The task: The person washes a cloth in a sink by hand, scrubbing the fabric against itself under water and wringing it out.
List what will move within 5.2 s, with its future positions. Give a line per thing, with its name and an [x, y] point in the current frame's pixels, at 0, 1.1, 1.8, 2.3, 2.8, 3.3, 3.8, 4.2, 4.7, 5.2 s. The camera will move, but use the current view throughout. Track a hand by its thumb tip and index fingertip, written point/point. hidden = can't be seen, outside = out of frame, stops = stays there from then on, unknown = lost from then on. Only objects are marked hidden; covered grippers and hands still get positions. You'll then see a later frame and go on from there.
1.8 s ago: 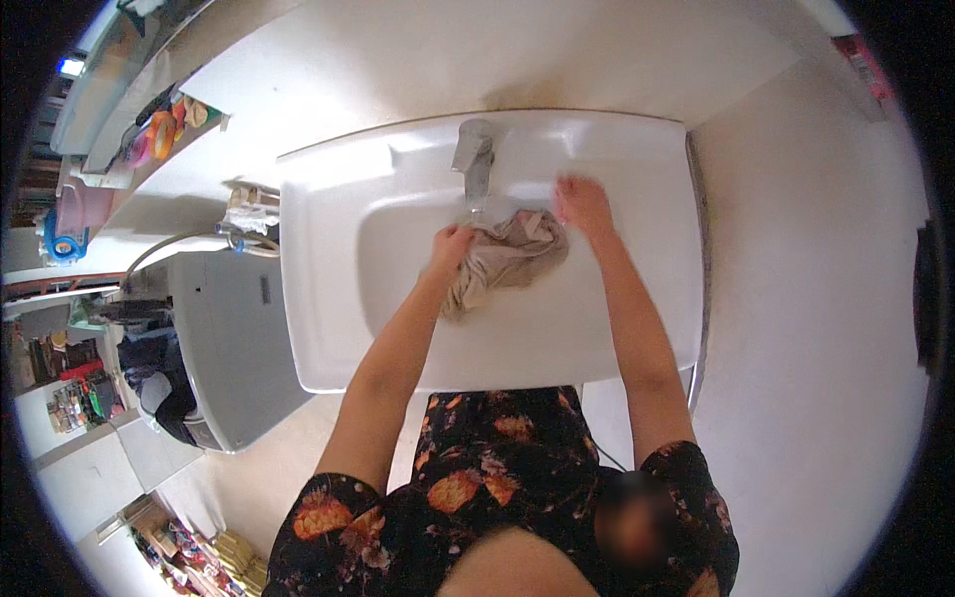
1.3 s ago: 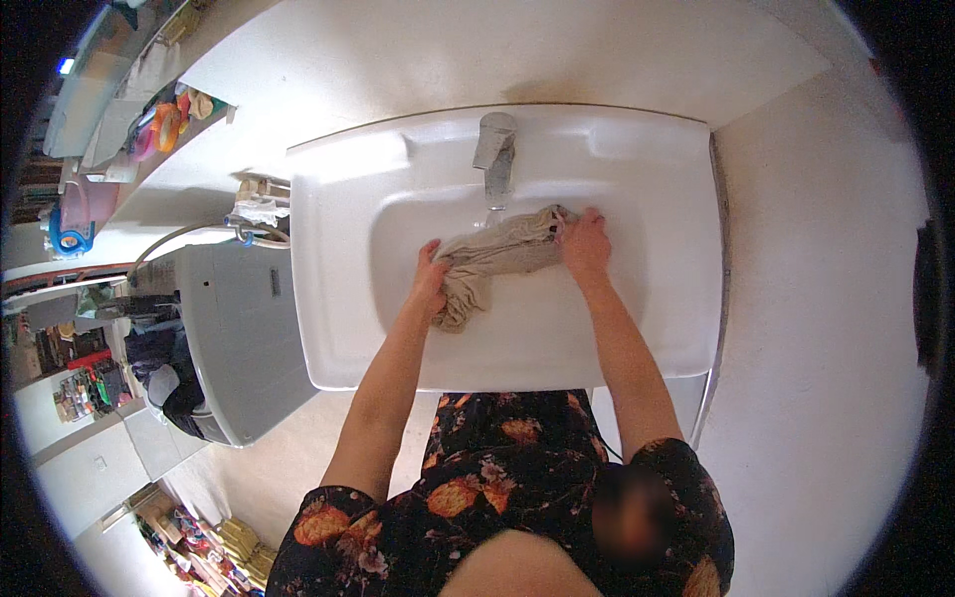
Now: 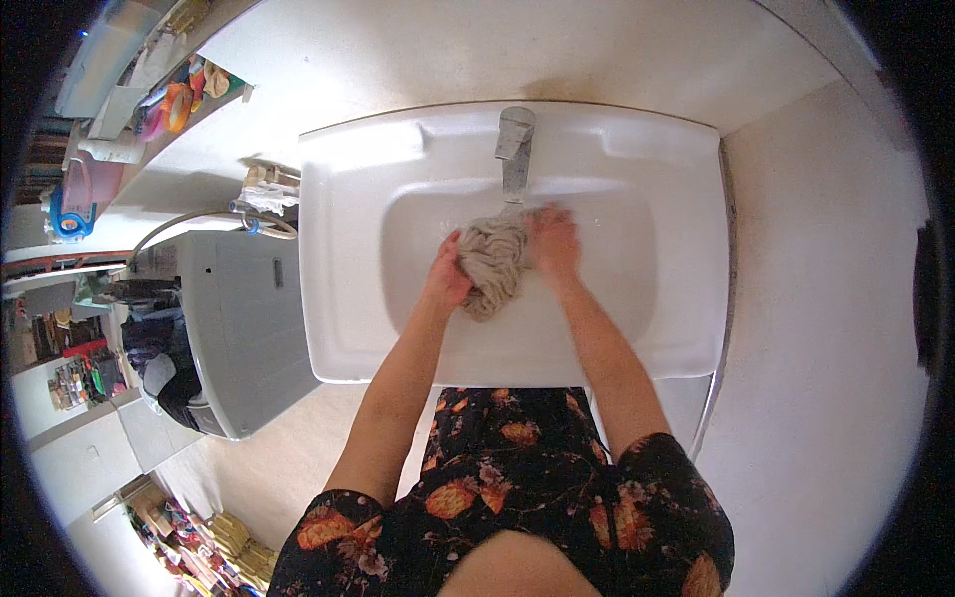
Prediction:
beige cloth: [491, 263] [468, 279] [463, 248] [471, 252] [474, 282] [481, 264] [521, 269] [486, 258] [486, 264] [493, 256]
left hand: [456, 242]/[461, 231] [455, 237]/[474, 246] [406, 272]/[416, 270] [432, 275]/[430, 267] [452, 249]/[465, 246] [439, 256]/[446, 252] [478, 249]/[491, 249] [401, 257]/[408, 262] [400, 240]/[415, 251] [447, 288]/[444, 269]
right hand: [536, 222]/[552, 209] [501, 326]/[492, 304] [588, 248]/[582, 247] [562, 237]/[562, 228] [420, 297]/[425, 281] [567, 234]/[578, 226] [455, 264]/[469, 263] [605, 237]/[601, 235] [610, 214]/[619, 210] [586, 232]/[593, 223]

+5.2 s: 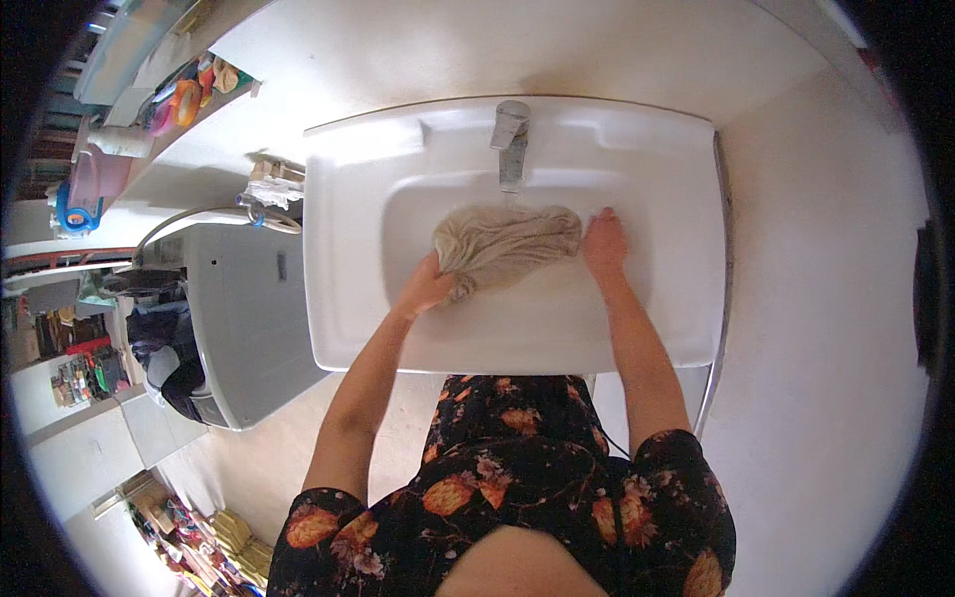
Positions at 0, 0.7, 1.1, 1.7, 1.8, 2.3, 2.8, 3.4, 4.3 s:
beige cloth: [503, 245] [511, 250] [497, 258] [470, 254] [485, 255] [514, 250] [472, 259] [499, 251] [504, 264]
left hand: [456, 274]/[454, 256] [486, 225]/[492, 229] [492, 255]/[493, 243] [467, 233]/[488, 236] [473, 234]/[495, 235] [438, 237]/[436, 232] [469, 219]/[496, 223] [441, 224]/[465, 217] [440, 266]/[431, 259]
right hand: [595, 225]/[602, 217] [547, 226]/[552, 230] [507, 242]/[514, 227] [454, 275]/[460, 253] [448, 282]/[455, 263] [559, 220]/[580, 208] [461, 275]/[463, 255] [554, 283]/[560, 259] [602, 201]/[603, 201]

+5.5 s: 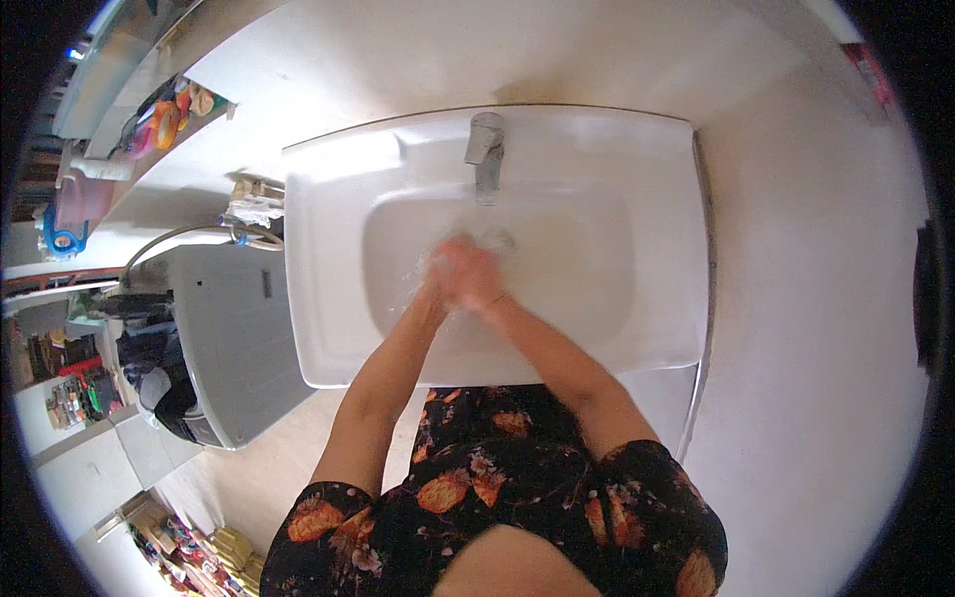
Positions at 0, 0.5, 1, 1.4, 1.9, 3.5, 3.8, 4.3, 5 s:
beige cloth: hidden [476, 270] [470, 288] [485, 262] [470, 255] [483, 240] [500, 240] [446, 248] [463, 266]
left hand: [459, 243]/[478, 243] [481, 276]/[472, 261] [458, 241]/[475, 241] [465, 228]/[465, 226] [416, 233]/[446, 234] [458, 262]/[458, 246] [467, 294]/[451, 243] [423, 272]/[420, 234] [411, 258]/[441, 232]
right hand: [441, 267]/[447, 256] [504, 253]/[513, 248] [458, 266]/[464, 243] [536, 237]/[539, 240] [436, 262]/[449, 240] [466, 240]/[474, 233] [456, 265]/[465, 256] [513, 236]/[509, 245] [493, 227]/[455, 245]

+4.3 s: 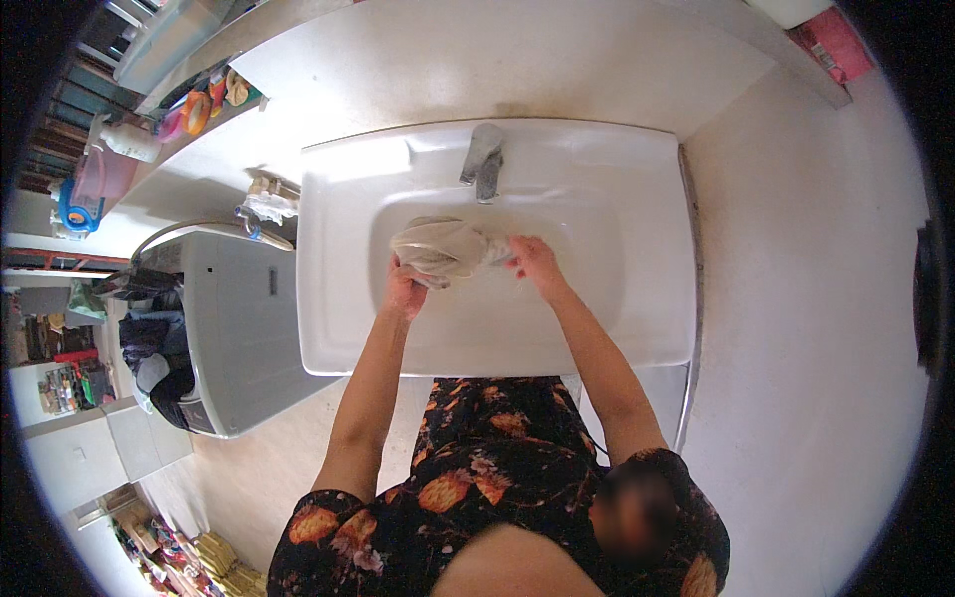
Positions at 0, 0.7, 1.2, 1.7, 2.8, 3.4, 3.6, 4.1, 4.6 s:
beige cloth: [446, 249] [462, 266] [445, 250] [445, 263] [446, 246] [481, 324] [463, 302] [420, 251] [384, 245]
left hand: [424, 270]/[423, 236] [414, 250]/[443, 231] [458, 230]/[453, 230] [401, 228]/[446, 219] [384, 229]/[432, 201] [496, 268]/[487, 266] [500, 270]/[492, 266] [375, 245]/[366, 258] [348, 236]/[334, 253]
right hand: [509, 241]/[506, 250] [491, 233]/[455, 249] [451, 283]/[466, 250] [463, 247]/[431, 261] [479, 226]/[441, 238] [453, 294]/[459, 299] [464, 300]/[473, 292] [529, 200]/[527, 204] [409, 284]/[407, 280]

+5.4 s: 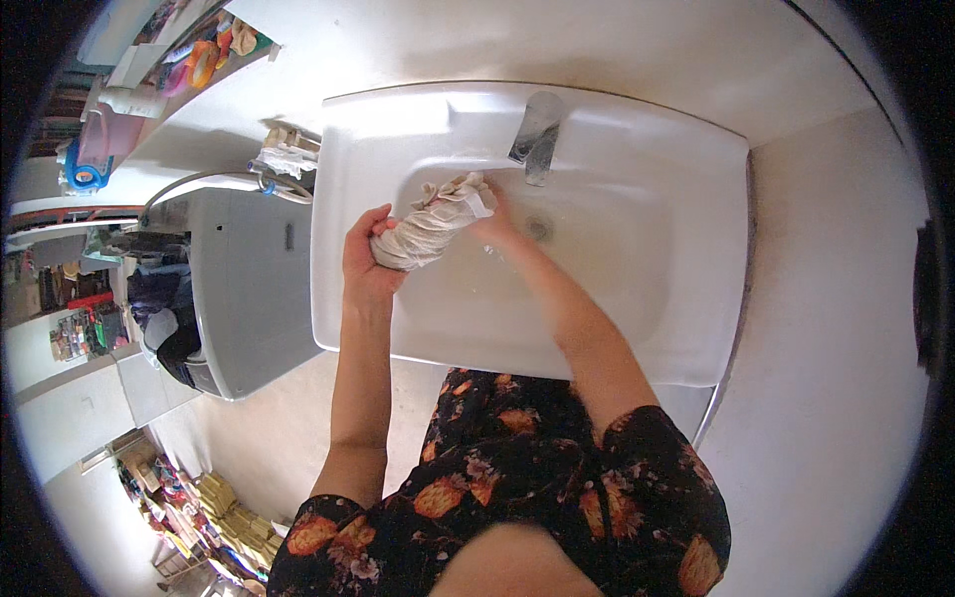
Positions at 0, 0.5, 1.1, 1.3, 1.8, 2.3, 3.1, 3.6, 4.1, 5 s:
beige cloth: [431, 222] [436, 234] [411, 269] [411, 269] [390, 282] [426, 267] [410, 269] [383, 263] [395, 250] [418, 242]
left hand: [390, 206]/[373, 224] [393, 217]/[376, 233] [372, 244]/[359, 266] [371, 245]/[359, 266] [357, 259]/[346, 280] [391, 245]/[376, 263] [372, 249]/[360, 268] [349, 243]/[338, 262] [361, 233]/[348, 251] [388, 218]/[375, 233]
right hand: [454, 217]/[461, 188] [577, 280]/[577, 280] [451, 172]/[446, 173] [438, 175]/[431, 179] [417, 222]/[413, 227] [536, 252]/[536, 236] [473, 171]/[467, 170] [502, 167]/[496, 163] [467, 288]/[470, 296] [587, 187]/[592, 186]

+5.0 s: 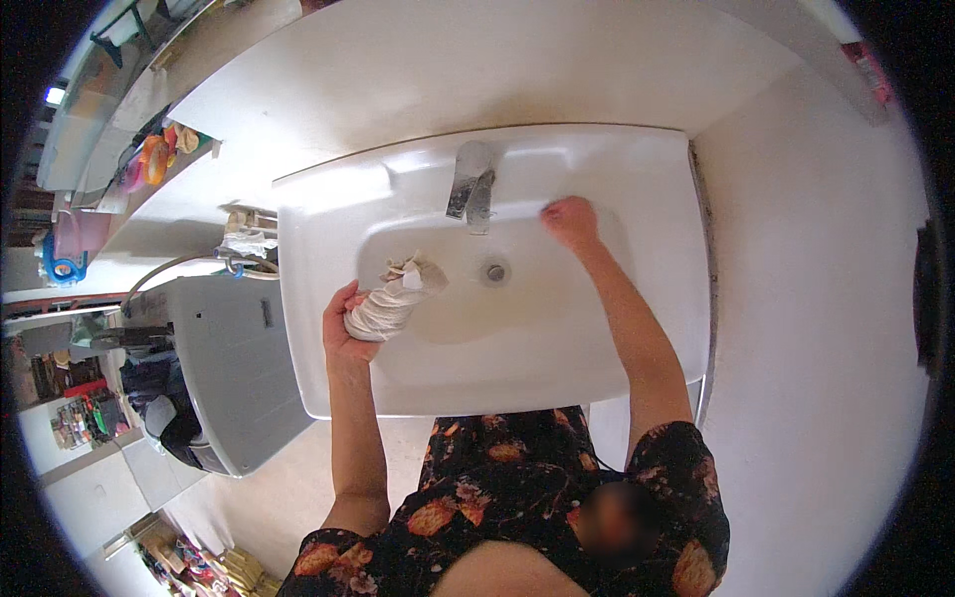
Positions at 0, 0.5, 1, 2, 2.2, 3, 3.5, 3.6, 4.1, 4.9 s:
beige cloth: [389, 301] [355, 298] [382, 306] [404, 308] [403, 306] [393, 301] [383, 311] [391, 313] [390, 336] [367, 302]
left hand: [357, 283]/[348, 299] [319, 287]/[310, 305] [343, 287]/[333, 306] [367, 290]/[354, 307] [363, 291]/[350, 308] [356, 286]/[345, 300] [351, 298]/[340, 312] [359, 296]/[348, 312] [351, 321]/[342, 341] [333, 291]/[324, 310]
right hand: [545, 216]/[550, 214] [399, 225]/[394, 230] [516, 305]/[516, 312] [607, 302]/[611, 259] [590, 294]/[596, 256] [543, 257]/[542, 245] [481, 344]/[487, 334] [543, 304]/[552, 303] [404, 227]/[403, 238] [464, 328]/[469, 341]

